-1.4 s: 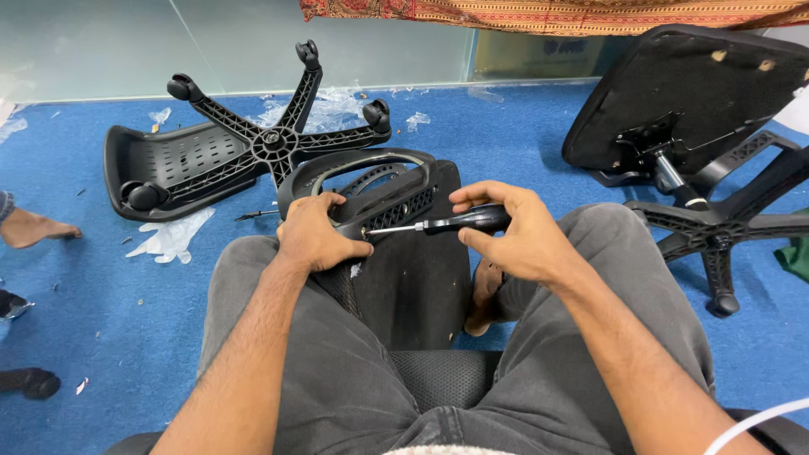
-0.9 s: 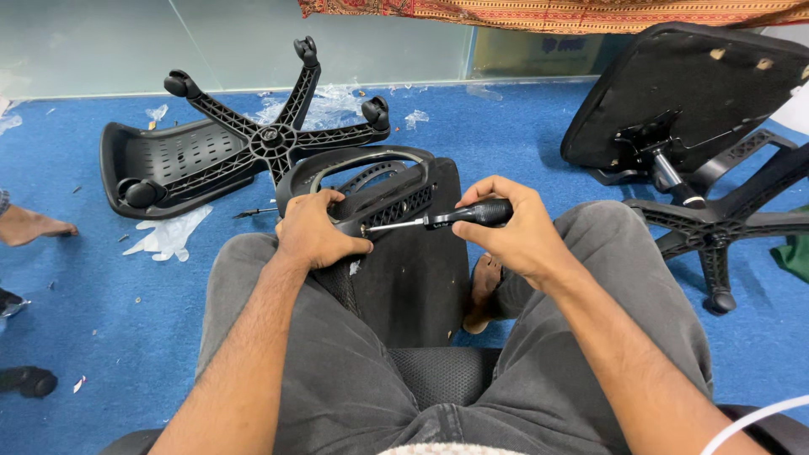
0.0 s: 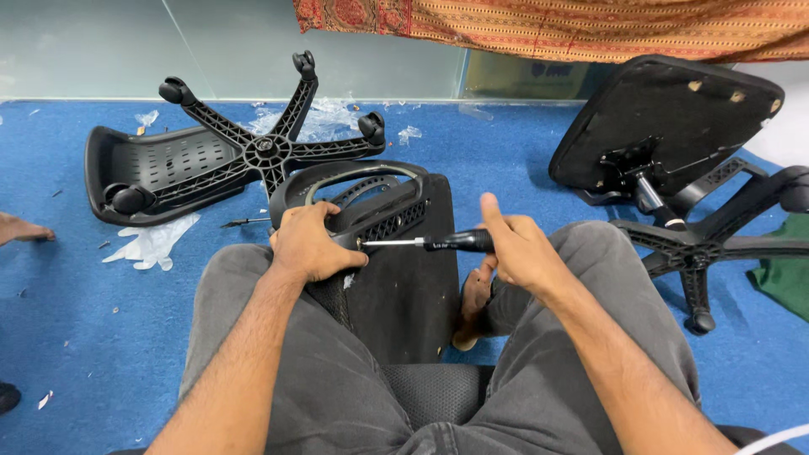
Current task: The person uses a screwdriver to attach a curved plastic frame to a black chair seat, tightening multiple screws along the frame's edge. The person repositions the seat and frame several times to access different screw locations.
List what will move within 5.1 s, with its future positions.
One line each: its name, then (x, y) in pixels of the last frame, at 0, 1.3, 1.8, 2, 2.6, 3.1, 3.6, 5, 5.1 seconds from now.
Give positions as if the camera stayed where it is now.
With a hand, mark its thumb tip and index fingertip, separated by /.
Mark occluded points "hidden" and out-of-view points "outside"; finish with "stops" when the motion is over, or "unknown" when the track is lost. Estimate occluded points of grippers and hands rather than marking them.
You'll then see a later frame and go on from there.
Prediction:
left hand: (361, 262)/(331, 212) (359, 263)/(328, 213) (359, 261)/(328, 213) (359, 262)/(328, 214) (360, 281)/(340, 207) (356, 272)/(341, 221) stops
right hand: (473, 229)/(471, 232) (467, 226)/(462, 243) (469, 222)/(460, 259) (469, 223)/(467, 241) (463, 233)/(460, 249) (471, 212)/(459, 232) (455, 226)/(455, 218) (462, 225)/(463, 225) (462, 217)/(465, 240)

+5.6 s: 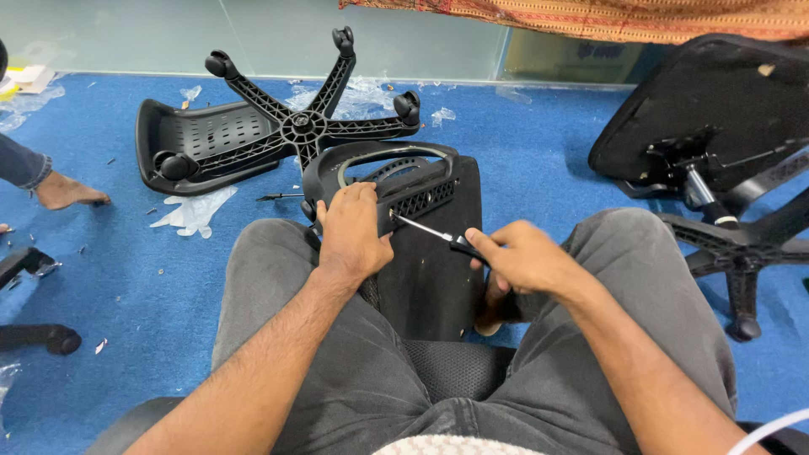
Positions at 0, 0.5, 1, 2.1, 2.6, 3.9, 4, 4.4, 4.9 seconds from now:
black-handled screwdriver: (460, 244) (467, 222) (475, 207) (472, 199) (472, 212) (475, 208) (473, 212) (473, 211) (475, 203)
right hand: (475, 234)/(485, 261) (492, 210)/(503, 211) (499, 202)/(510, 185) (502, 177)/(493, 186) (505, 179)/(509, 224) (502, 200)/(508, 198) (499, 216)/(515, 192) (499, 200)/(515, 177) (502, 194)/(513, 177)

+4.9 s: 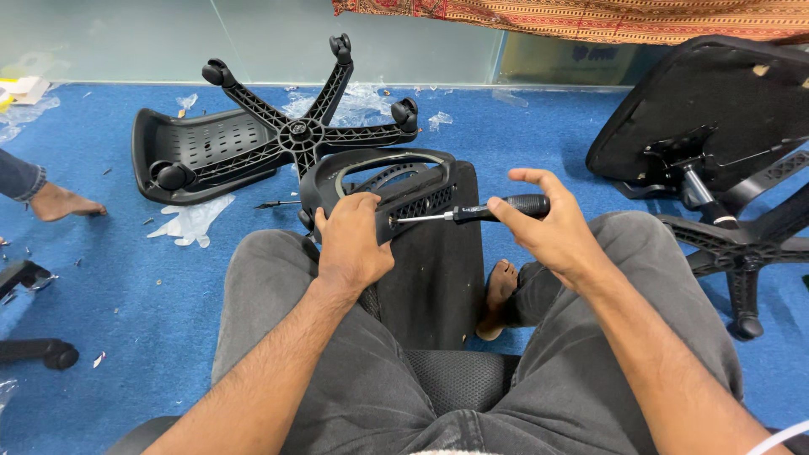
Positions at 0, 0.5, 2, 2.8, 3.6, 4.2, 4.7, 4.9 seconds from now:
black-handled screwdriver: (474, 212) (475, 218) (474, 216) (470, 224) (506, 204) (494, 246) (446, 274) (450, 280)
left hand: (388, 245)/(376, 202) (389, 246)/(379, 207) (386, 247)/(377, 207) (387, 246)/(376, 206) (398, 237)/(375, 202) (405, 243)/(373, 202) (401, 230)/(366, 207) (403, 256)/(358, 205)
right hand: (501, 203)/(511, 186) (511, 194)/(504, 220) (506, 214)/(506, 201) (503, 199)/(503, 197) (551, 171)/(535, 187) (482, 186)/(489, 219) (411, 230)/(409, 237) (415, 238)/(411, 245)

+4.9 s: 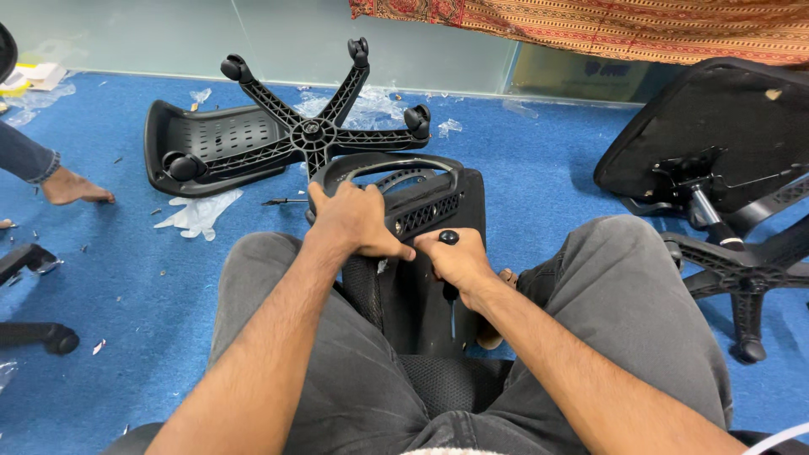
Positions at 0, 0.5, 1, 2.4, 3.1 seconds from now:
black-handled screwdriver: (451, 286) (466, 283) (471, 284) (451, 293) (462, 279)
curved black plastic armrest frame: (388, 196) (404, 190) (413, 191) (407, 192) (396, 197)
left hand: (405, 259)/(364, 206) (407, 251)/(390, 195) (414, 259)/(409, 201) (406, 261)/(402, 207) (394, 267)/(388, 212)
right hand: (418, 242)/(414, 248) (421, 235)/(427, 248) (428, 231)/(436, 247) (416, 233)/(419, 248) (415, 239)/(419, 244)

